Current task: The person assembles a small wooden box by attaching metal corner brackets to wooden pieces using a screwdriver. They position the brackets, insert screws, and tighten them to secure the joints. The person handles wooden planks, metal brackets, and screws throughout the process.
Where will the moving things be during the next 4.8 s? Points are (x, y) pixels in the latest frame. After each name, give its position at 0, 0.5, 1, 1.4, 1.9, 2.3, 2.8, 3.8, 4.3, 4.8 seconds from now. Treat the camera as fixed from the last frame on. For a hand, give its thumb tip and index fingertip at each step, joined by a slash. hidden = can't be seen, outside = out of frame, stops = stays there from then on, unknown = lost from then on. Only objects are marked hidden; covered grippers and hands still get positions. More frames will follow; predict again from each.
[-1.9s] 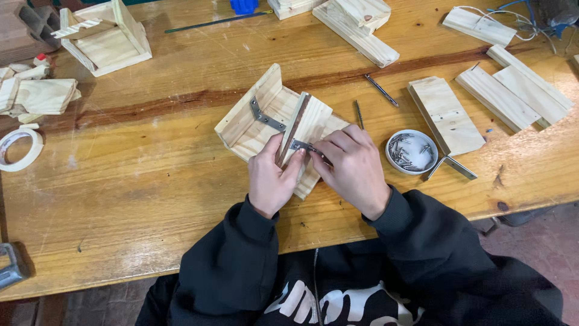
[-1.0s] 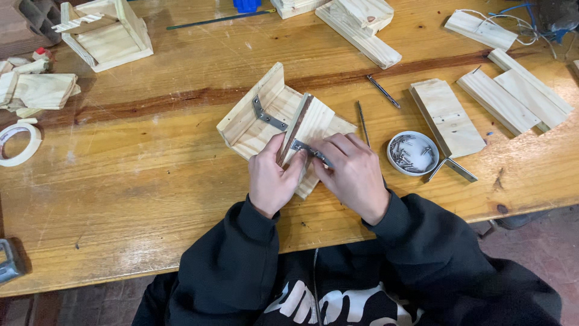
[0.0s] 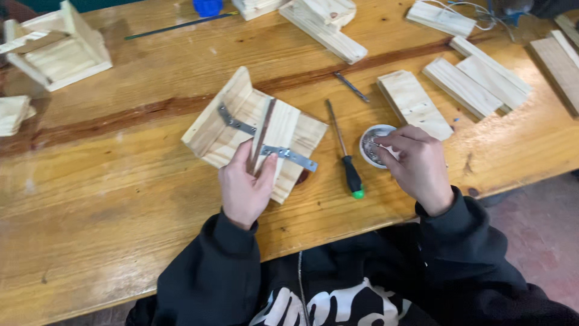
screwdriver with black and green handle: (345, 152) (345, 152) (341, 150) (364, 133) (342, 177) (343, 173) (340, 178) (344, 166) stops
small pine plank with dark edge: (274, 136) (275, 141) (274, 139) (270, 133) (261, 130) (261, 130) (263, 131) (260, 131) (261, 131) (255, 128)
metal corner bracket: (287, 154) (290, 153) (290, 151) (284, 149) (278, 145) (277, 144) (276, 145) stops
left hand: (271, 155)/(267, 140) (274, 156)/(268, 143) (272, 155)/(266, 141) (268, 154)/(261, 140) (259, 153)/(252, 138) (261, 151)/(249, 137) (261, 151)/(248, 141) (258, 151)/(246, 139) stops
right hand: (379, 146)/(377, 141) (377, 154)/(378, 148) (339, 182)/(346, 156) (380, 158)/(380, 138) (366, 192)/(363, 175) (369, 183)/(366, 178) (367, 185)/(375, 212) (367, 179)/(373, 168) (369, 178)/(370, 168) (363, 181)/(366, 169)

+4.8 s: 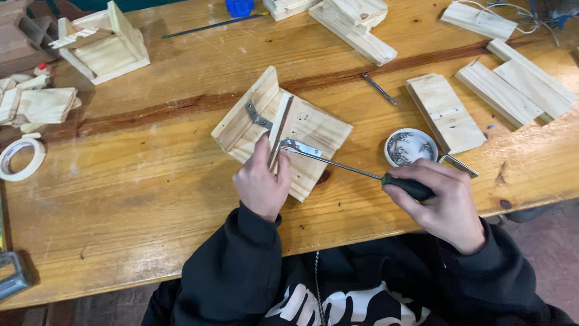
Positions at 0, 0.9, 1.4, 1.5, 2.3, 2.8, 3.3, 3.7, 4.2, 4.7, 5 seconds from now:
screwdriver with black and green handle: (364, 173) (363, 171) (363, 170) (360, 170) (363, 170) (365, 171) (374, 163) (372, 139) (356, 134) (363, 136) (363, 136)
small pine plank with dark edge: (280, 129) (280, 130) (277, 129) (277, 129) (279, 129) (279, 128) (275, 129) (286, 132) (287, 131) (298, 132) (295, 136)
metal corner bracket: (297, 145) (298, 145) (297, 145) (296, 145) (297, 144) (298, 143) (300, 146) (301, 147) (301, 148) (303, 155) (310, 152)
left hand: (280, 150)/(269, 139) (279, 153)/(268, 138) (277, 153)/(266, 137) (277, 152)/(266, 137) (278, 151)/(267, 137) (281, 150)/(270, 136) (282, 150)/(271, 136) (287, 150)/(279, 135) (287, 151)/(279, 134) (293, 157)/(286, 138) (292, 154)/(286, 137)
right hand: (386, 188)/(390, 176) (385, 184)/(384, 167) (383, 184)/(384, 170) (381, 184)/(380, 170) (391, 178)/(388, 171) (394, 177)/(386, 172) (390, 177)/(389, 163) (380, 158)/(384, 145) (357, 150)/(365, 140) (300, 153)/(301, 152) (332, 157)/(332, 156)

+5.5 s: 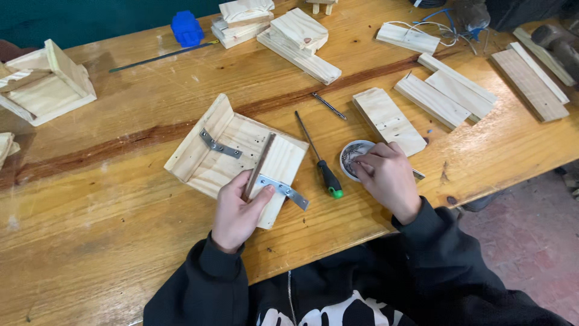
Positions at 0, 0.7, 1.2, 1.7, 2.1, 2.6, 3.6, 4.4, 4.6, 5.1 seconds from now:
small pine plank with dark edge: (276, 179) (284, 185) (274, 179) (281, 182) (308, 203) (319, 185) (391, 117) (386, 118) (388, 115) (391, 119)
metal corner bracket: (283, 188) (298, 192) (302, 203) (299, 205) (298, 207) stops
left hand: (273, 187)/(272, 176) (282, 193)/(279, 176) (271, 182)/(267, 167) (275, 182)/(271, 169) (300, 205)/(302, 186) (293, 179)/(287, 160) (326, 159)/(322, 164) (324, 162)/(320, 165) (319, 161)/(314, 164) (291, 164)/(290, 169)
right hand: (358, 164)/(357, 162) (313, 210)/(307, 201) (319, 206)/(310, 205) (314, 204)/(311, 197) (333, 187)/(317, 171) (353, 202)/(349, 158) (394, 142)/(425, 120) (384, 144)/(417, 122) (387, 140)/(425, 114) (311, 206)/(312, 189)

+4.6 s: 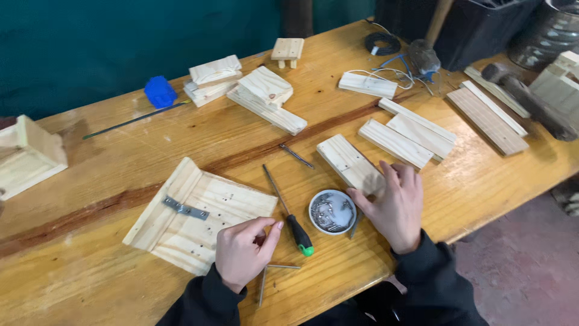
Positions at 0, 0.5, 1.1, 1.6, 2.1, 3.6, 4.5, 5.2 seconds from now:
metal corner bracket: (267, 268) (267, 268) (263, 275) (268, 243) (248, 286) (373, 216) (389, 208) (288, 289)
left hand: (279, 223)/(275, 226) (246, 232)/(247, 237) (260, 264)/(246, 265) (257, 255)/(259, 257) (242, 249)/(231, 274) (329, 257)/(309, 275) (331, 255)/(314, 274) (248, 268)/(215, 231)
right hand: (350, 191)/(382, 163) (274, 273)/(274, 253) (271, 261)/(270, 256) (273, 251)/(272, 245) (301, 227)/(302, 237) (394, 225)/(395, 222) (385, 222)/(386, 219) (291, 256)/(293, 230)

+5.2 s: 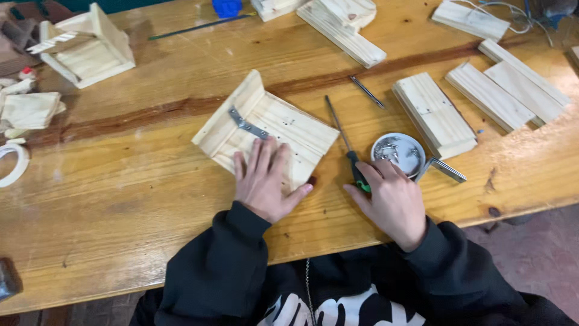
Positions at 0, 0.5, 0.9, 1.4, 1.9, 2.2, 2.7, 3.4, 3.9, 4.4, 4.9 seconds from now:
screwdriver with black and green handle: (348, 147) (384, 135) (372, 128) (338, 119) (329, 112) (322, 109) (325, 107) (324, 107) (330, 111) (328, 111) (328, 116)
L-shaped wooden assembly with bracket: (266, 134) (286, 148) (313, 167) stops
left hand: (308, 187)/(285, 146) (300, 215)/(298, 164) (310, 225)/(318, 183) (304, 176)/(300, 162) (302, 179)/(302, 160) (301, 178)/(301, 159) (299, 171)/(298, 154) stops
right hand: (350, 189)/(358, 166) (390, 144)/(401, 136) (377, 104)/(385, 111) (329, 92)/(347, 98) (320, 91)/(329, 82) (328, 96)/(319, 58) (342, 65)/(330, 51) (328, 79)/(335, 47) (360, 82)/(346, 56) (329, 80)/(337, 55) (323, 85)/(342, 64)

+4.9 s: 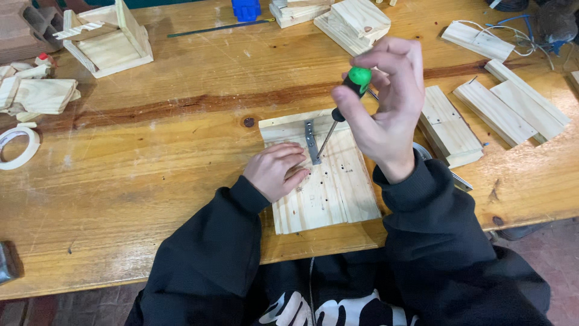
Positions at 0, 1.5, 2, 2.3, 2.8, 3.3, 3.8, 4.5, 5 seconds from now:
screwdriver with black and green handle: (338, 115) (336, 111) (334, 109) (337, 109) (339, 110) (339, 108) (375, 93) (382, 143) (369, 156)
left hand: (308, 172)/(305, 157) (309, 170)/(304, 158) (308, 170)/(304, 158) (309, 171)/(304, 159) (308, 171)/(304, 159) (307, 164)/(305, 153) (315, 160)/(314, 147) (318, 161)/(315, 158) (318, 160)/(310, 159)
right hand: (336, 84)/(357, 63) (355, 88)/(350, 57) (337, 83)/(354, 54) (347, 81)/(352, 52) (337, 79)/(356, 52) (355, 76)/(370, 41) (405, 64)/(426, 33) (380, 164)/(396, 156) (371, 182)/(384, 172)

